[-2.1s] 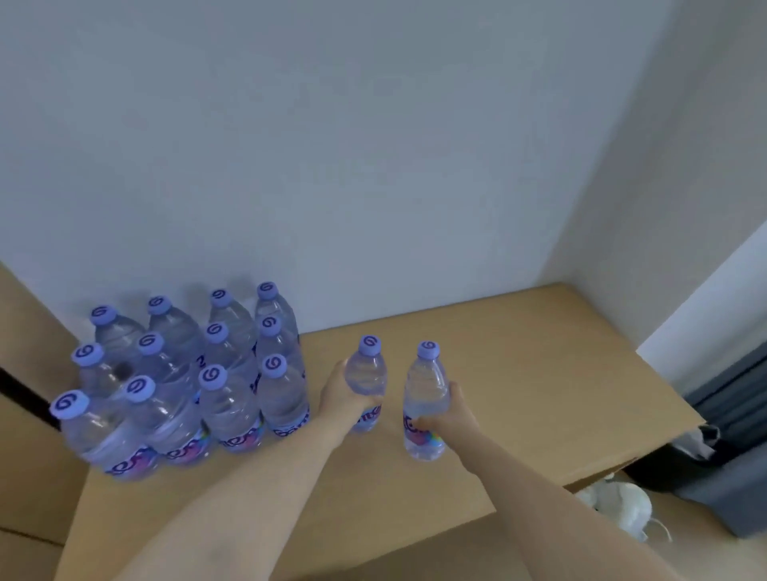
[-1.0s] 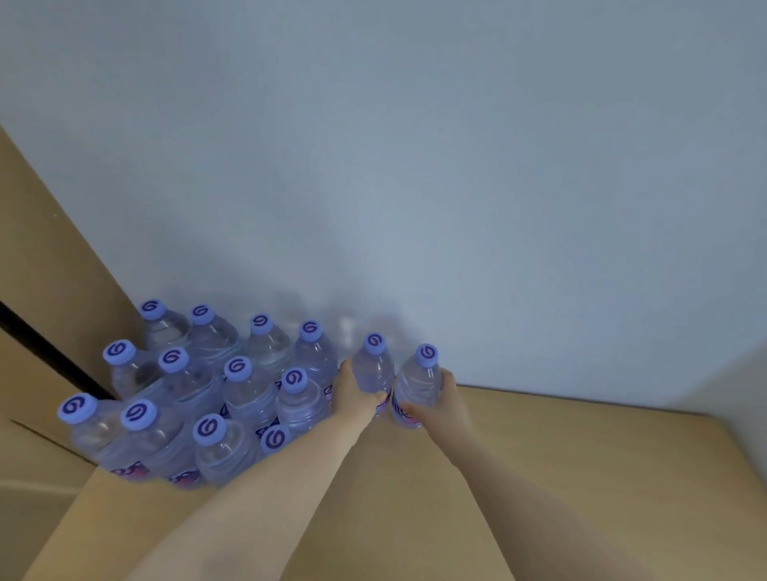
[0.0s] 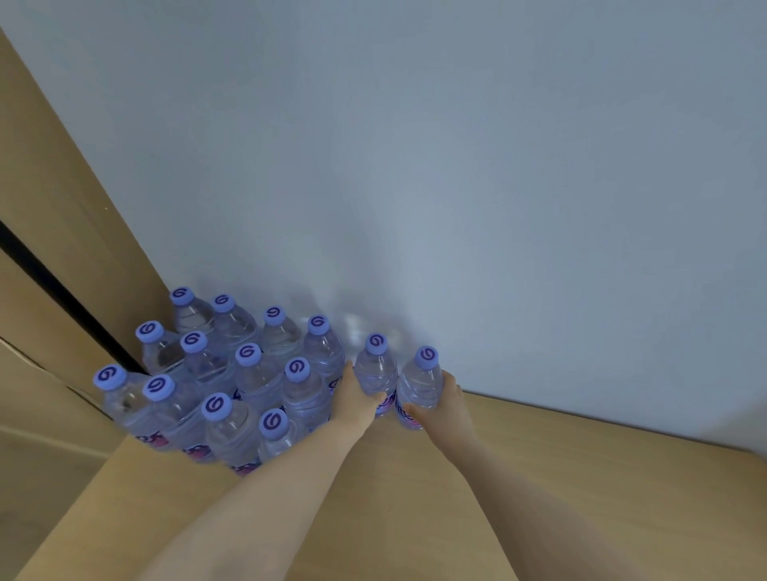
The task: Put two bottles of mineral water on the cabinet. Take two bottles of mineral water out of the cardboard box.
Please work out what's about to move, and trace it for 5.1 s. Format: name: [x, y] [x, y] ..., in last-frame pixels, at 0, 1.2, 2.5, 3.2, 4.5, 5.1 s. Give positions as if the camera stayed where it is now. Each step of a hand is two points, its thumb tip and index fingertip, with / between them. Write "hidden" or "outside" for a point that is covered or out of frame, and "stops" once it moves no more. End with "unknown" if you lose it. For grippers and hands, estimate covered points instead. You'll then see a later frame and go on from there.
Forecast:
clear water bottle with purple cap: [376, 374] [344, 406] hidden hidden hidden hidden
clear water bottle with purple cap: [419, 387] [388, 420] hidden hidden hidden hidden
left hand: [380, 386]/[370, 376] outside outside outside outside outside
right hand: [406, 402]/[420, 393] [176, 564]/[193, 573] outside outside outside outside

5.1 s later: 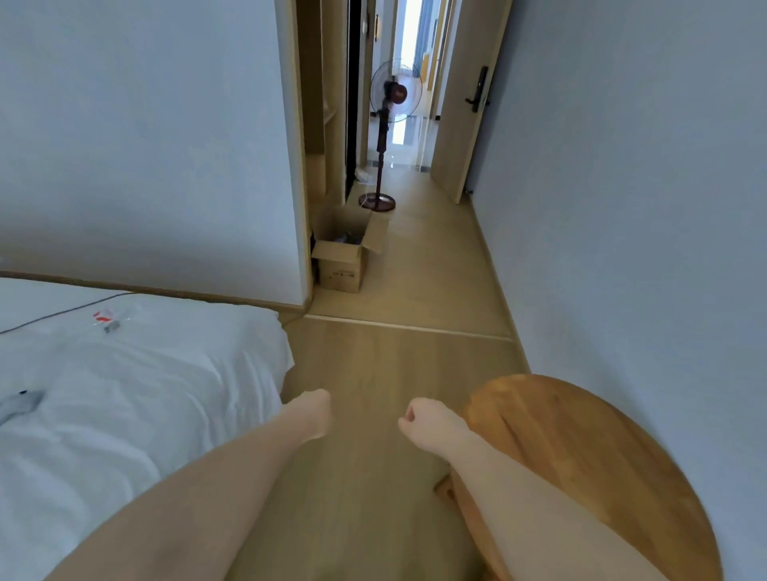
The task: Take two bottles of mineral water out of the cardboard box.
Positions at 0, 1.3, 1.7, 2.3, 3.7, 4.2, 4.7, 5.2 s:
clear water bottle with purple cap: hidden hidden hidden hidden [346, 254] [346, 254] [346, 254] [344, 238]

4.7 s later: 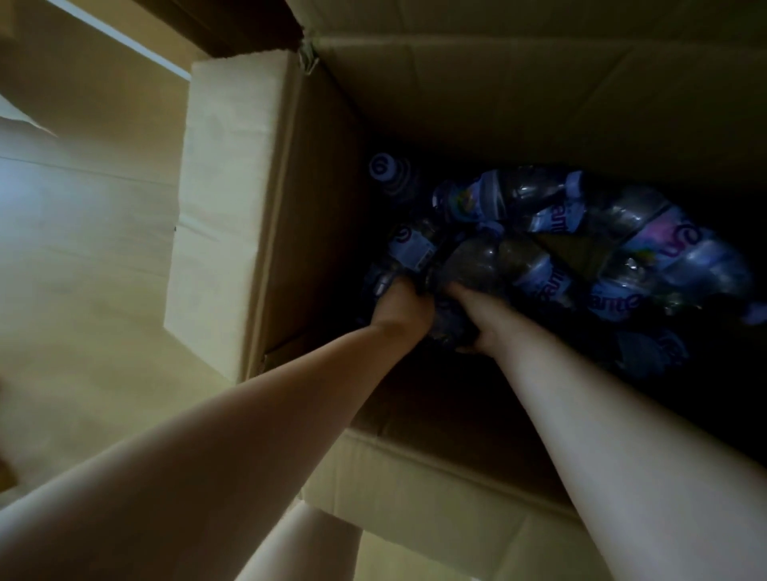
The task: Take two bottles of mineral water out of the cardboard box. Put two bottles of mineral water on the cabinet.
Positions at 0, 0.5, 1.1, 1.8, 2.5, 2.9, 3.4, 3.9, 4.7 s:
clear water bottle with purple cap: [461, 281] [489, 286] [507, 273] [448, 283] [191, 539] hidden hidden hidden hidden
clear water bottle with purple cap: [674, 244] [674, 244] [680, 246] [632, 291] [629, 416] hidden hidden hidden hidden
left hand: [422, 292]/[415, 290] [530, 288]/[448, 273] [547, 278]/[476, 258] [483, 280]/[424, 266] [313, 524]/[242, 412] unknown
right hand: [436, 286]/[428, 297] [454, 320]/[489, 292] [675, 231]/[623, 248] [636, 265]/[602, 274] [664, 345]/[588, 355] unknown

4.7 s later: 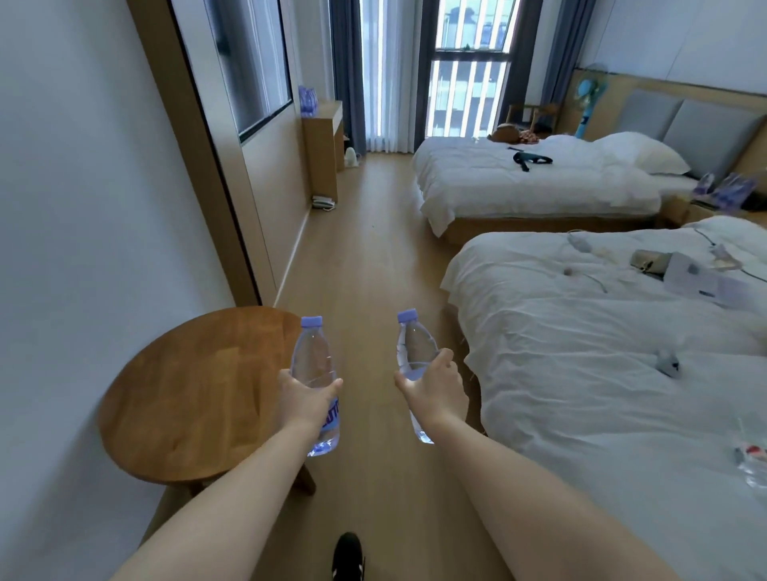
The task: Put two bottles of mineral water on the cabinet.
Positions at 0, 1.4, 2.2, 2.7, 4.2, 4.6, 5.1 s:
clear water bottle with purple cap: [315, 386] [381, 187] [377, 144] [378, 127] [357, 104] [347, 100] [340, 99]
clear water bottle with purple cap: [421, 376] [431, 182] [412, 141] [403, 125] [371, 103] [360, 99] [351, 98]
left hand: [340, 379]/[303, 373] [392, 182]/[374, 186] [385, 141]/[373, 144] [384, 123]/[374, 127] [362, 102]/[354, 103] [350, 97]/[343, 99] [343, 96]/[337, 99]
right hand: [397, 368]/[434, 358] [421, 176]/[436, 178] [405, 137]/[418, 140] [397, 121]/[407, 123] [366, 102]/[372, 102] [356, 98]/[361, 98] [347, 97]/[350, 98]

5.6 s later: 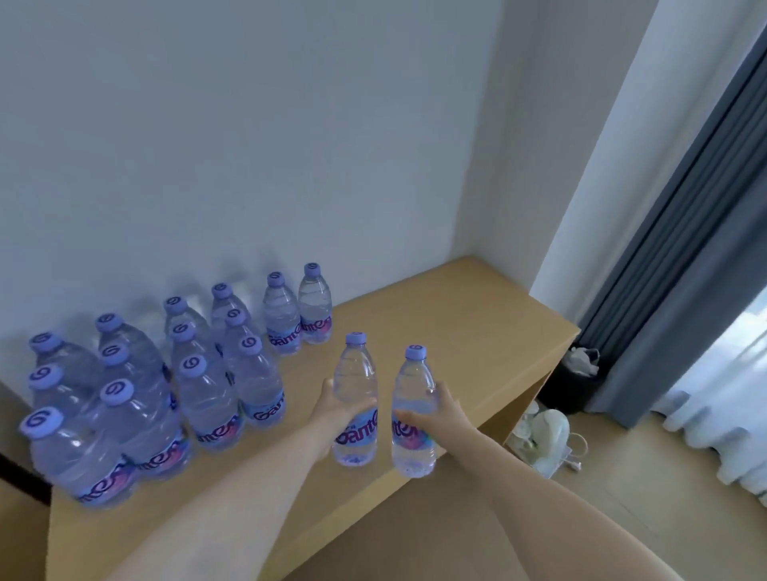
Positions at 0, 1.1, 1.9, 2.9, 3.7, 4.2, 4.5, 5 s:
clear water bottle with purple cap: [355, 400] [302, 337] stops
clear water bottle with purple cap: [413, 412] [345, 319] [336, 318] stops
left hand: [376, 397]/[349, 385] [316, 346]/[310, 341] [315, 334]/[300, 330] [313, 333]/[305, 338] [311, 318]/[301, 320] [310, 319]/[282, 327] stops
right hand: [394, 410]/[421, 389] [346, 332]/[344, 329] [334, 331]/[331, 324] [330, 335]/[333, 324] [339, 343]/[337, 324] [339, 331]/[331, 314] [337, 332]/[332, 308] [331, 331]/[328, 310]

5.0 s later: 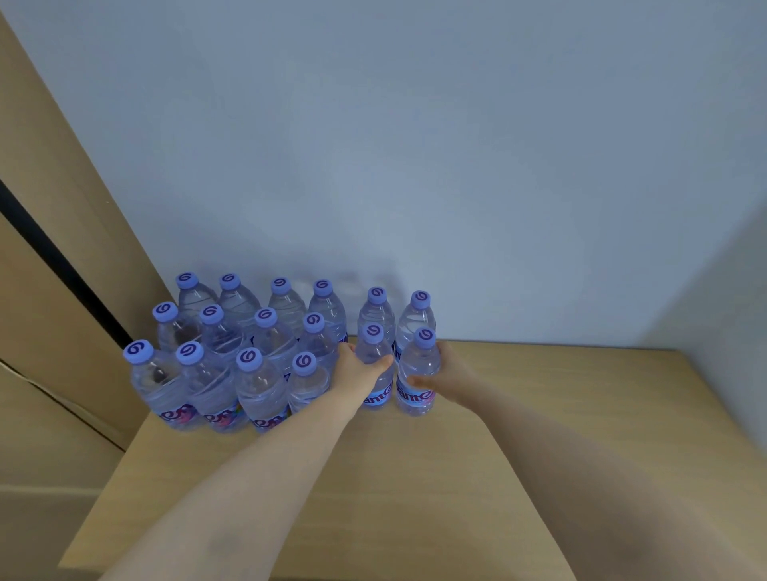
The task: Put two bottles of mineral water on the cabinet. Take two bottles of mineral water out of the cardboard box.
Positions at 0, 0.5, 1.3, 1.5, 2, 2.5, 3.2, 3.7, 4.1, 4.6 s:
left hand: [390, 354]/[360, 348] [389, 355]/[360, 349] [381, 365]/[357, 354] [366, 404]/[369, 408] [219, 525]/[211, 537] outside outside outside outside outside
right hand: [409, 379]/[422, 350] [409, 377]/[422, 353] [415, 396]/[428, 390] [402, 422]/[411, 426] [261, 505]/[278, 502] outside outside outside outside outside

